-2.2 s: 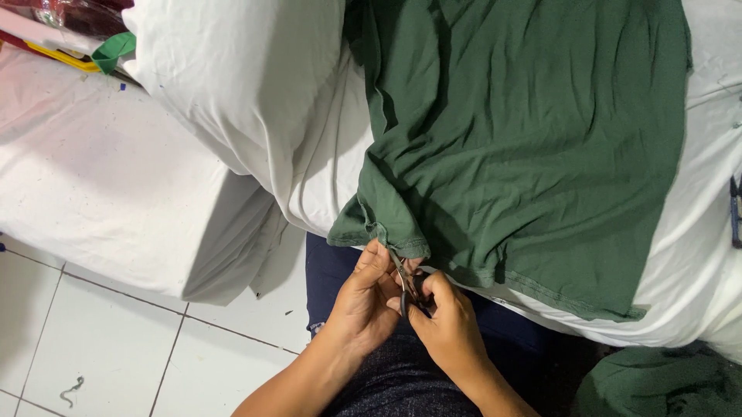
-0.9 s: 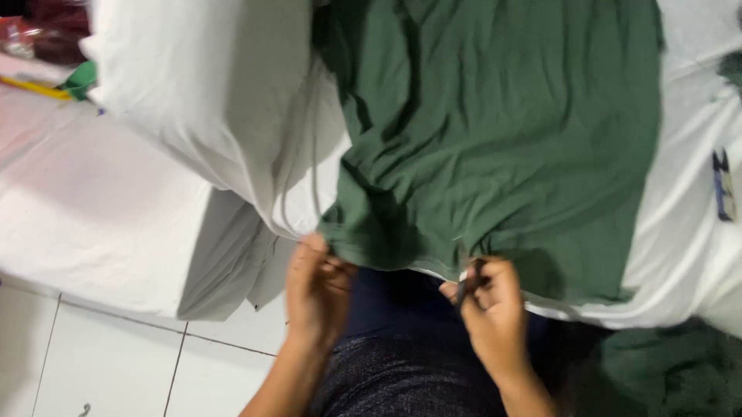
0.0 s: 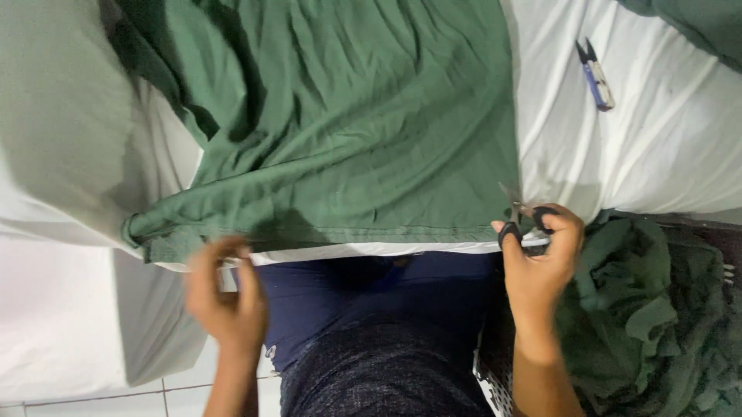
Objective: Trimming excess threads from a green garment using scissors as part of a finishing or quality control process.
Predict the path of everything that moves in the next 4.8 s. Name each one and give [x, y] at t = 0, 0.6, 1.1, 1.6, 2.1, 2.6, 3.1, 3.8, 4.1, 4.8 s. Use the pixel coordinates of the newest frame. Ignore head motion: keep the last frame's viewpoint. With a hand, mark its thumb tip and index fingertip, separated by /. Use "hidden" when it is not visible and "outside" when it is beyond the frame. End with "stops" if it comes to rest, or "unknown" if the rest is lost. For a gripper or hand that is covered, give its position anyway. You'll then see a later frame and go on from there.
green T-shirt: [336, 87] [345, 93] [343, 106] [331, 101] [325, 95] [321, 93] [322, 92] [321, 92] [322, 92] [325, 86]
black-handled scissors: [521, 217] [535, 226] [541, 233] [487, 242] [433, 244] [434, 240] [436, 239] [436, 241] [436, 241] [435, 224]
left hand: [239, 252]/[241, 243] [406, 236]/[406, 256] [366, 241]/[357, 257] [369, 235]/[365, 249] [377, 239]/[364, 265] [382, 240]/[374, 264] [382, 240]/[373, 266] [385, 243]/[383, 262] [384, 242]/[383, 263] [355, 227]/[359, 214]
right hand: [504, 221]/[541, 222] [510, 233]/[543, 229] [520, 243]/[535, 230] [472, 260]/[506, 240] [438, 262]/[453, 230] [442, 256]/[456, 229] [443, 253]/[460, 232] [439, 259]/[460, 236] [443, 255]/[460, 238] [423, 238]/[452, 225]

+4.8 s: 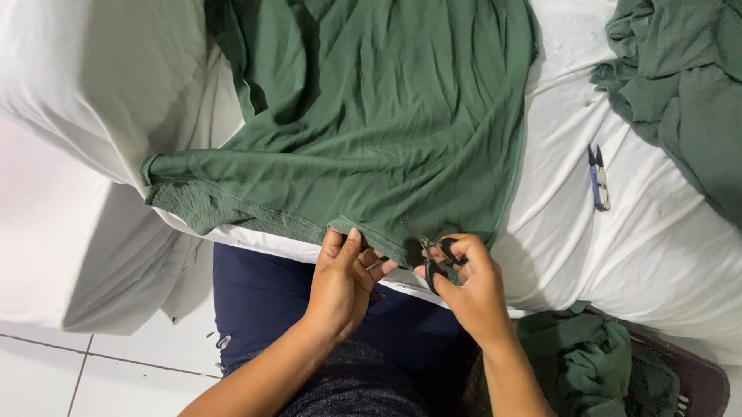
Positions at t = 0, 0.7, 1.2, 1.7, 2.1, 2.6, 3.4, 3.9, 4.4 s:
black-handled scissors: [432, 256] [431, 273] [428, 271] [428, 271] [427, 274] [428, 273] [423, 273] [425, 270] [459, 250]
left hand: [357, 237]/[363, 227] [386, 244]/[364, 247] [390, 248]/[373, 250] [386, 247]/[367, 256] [389, 250]/[382, 250] [390, 251]/[385, 247] [394, 255]/[385, 255] [394, 255]/[381, 261] [354, 213]/[337, 211]
right hand: [417, 266]/[447, 262] [423, 292]/[454, 272] [426, 290]/[450, 275] [426, 291]/[457, 282] [419, 295]/[452, 281] [423, 290]/[453, 281] [418, 293]/[450, 278] [428, 288]/[453, 280] [442, 270]/[464, 264]

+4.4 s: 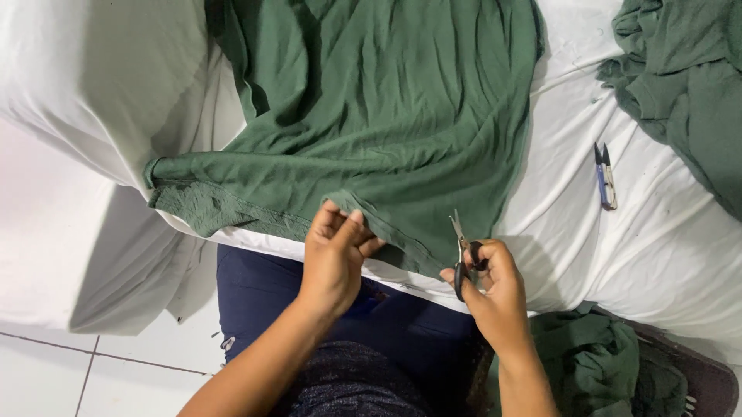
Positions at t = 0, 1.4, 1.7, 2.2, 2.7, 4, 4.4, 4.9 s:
black-handled scissors: [464, 253] [415, 262] [415, 261] [474, 245] [471, 260] [447, 268] stops
left hand: [357, 215]/[340, 214] [376, 236]/[373, 248] [377, 236]/[374, 247] [339, 192]/[333, 181] [366, 219]/[352, 200] [395, 248]/[364, 204] stops
right hand: [447, 273]/[468, 267] [404, 279]/[440, 269] [407, 277]/[443, 273] [463, 258]/[473, 261] [455, 264]/[487, 273] [453, 289]/[471, 269] [456, 285]/[470, 268] [456, 280]/[471, 270]

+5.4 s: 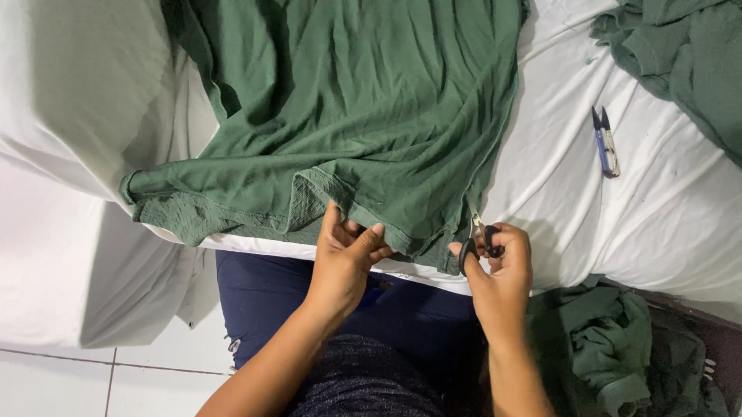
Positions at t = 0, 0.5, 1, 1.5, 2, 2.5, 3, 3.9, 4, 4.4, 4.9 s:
black-handled scissors: [477, 236] [472, 239] [470, 253] [483, 246] [409, 254] [497, 276] [506, 262] [477, 251] [491, 248] [479, 263] [444, 259]
left hand: [375, 230]/[347, 193] [357, 216]/[324, 188] [353, 221]/[360, 231] [364, 252]/[362, 259] [323, 247]/[330, 242] [360, 284]/[360, 266] [327, 218]/[324, 221] [371, 262]/[393, 252] [407, 257]/[418, 233] [422, 228]/[425, 228] [416, 218]/[418, 223]
right hand: [453, 244]/[487, 250] [452, 244]/[483, 248] [453, 255]/[468, 244] [448, 257]/[461, 231] [427, 274]/[401, 269] [470, 263]/[505, 265] [482, 262]/[525, 265] [454, 250]/[489, 251] [463, 250]/[492, 252] [452, 264]/[471, 265] [431, 267]/[464, 273]

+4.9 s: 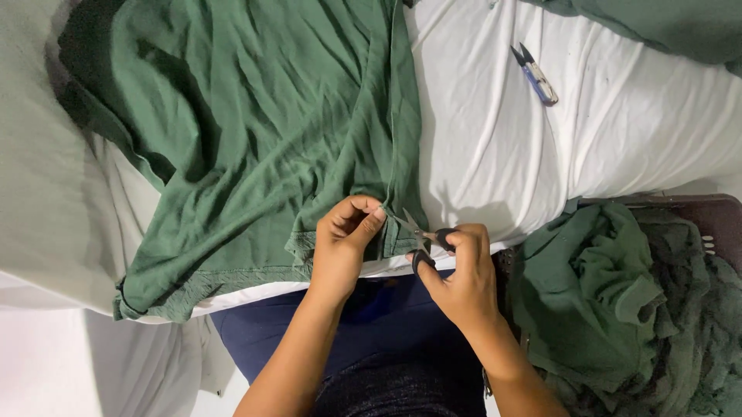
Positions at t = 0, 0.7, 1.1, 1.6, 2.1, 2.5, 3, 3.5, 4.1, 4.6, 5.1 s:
black-handled scissors: [423, 237] [414, 235] [414, 234] [432, 238] [422, 236] [425, 253] [424, 246] [442, 236] [466, 231] [481, 226] [447, 238]
left hand: [381, 209]/[385, 213] [383, 213]/[385, 214] [385, 212]/[385, 214] [384, 212]/[384, 214] [375, 207]/[377, 206] [370, 210]/[369, 204] [366, 216]/[372, 212] [378, 238]/[359, 210] [379, 236]/[364, 223] [343, 224]/[353, 218] [434, 292]/[430, 282]
right hand: [415, 250]/[447, 244] [419, 249]/[439, 240] [422, 245]/[441, 243] [418, 238]/[446, 249] [402, 248]/[430, 240] [406, 266]/[422, 256] [402, 253]/[433, 237] [412, 240]/[449, 223] [436, 234]/[470, 220] [452, 225]/[482, 213] [431, 247]/[456, 228]

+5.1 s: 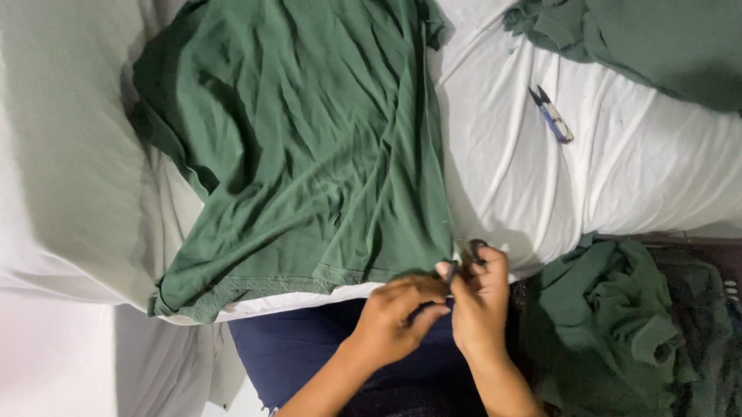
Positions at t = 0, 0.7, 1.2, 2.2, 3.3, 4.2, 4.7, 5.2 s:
green T-shirt: [307, 145] [335, 147] [336, 146] [291, 147] [300, 125] [303, 111] [299, 111] [292, 120]
black-handled scissors: [461, 261] [540, 233] [510, 244] [344, 324] [550, 177] [488, 146] [440, 157] [402, 190]
left hand: [448, 308]/[445, 298] [221, 267]/[217, 257] [235, 270]/[242, 259] [372, 272]/[362, 262] [217, 245]/[193, 272] [255, 206]/[239, 185] [406, 188]/[410, 188] [340, 216]/[332, 219]
right hand: [446, 268]/[471, 252] [522, 246]/[546, 239] [495, 256]/[523, 238] [336, 344]/[361, 304] [509, 193]/[554, 144] [467, 156]/[496, 148] [429, 174]/[446, 135] [387, 206]/[414, 186]

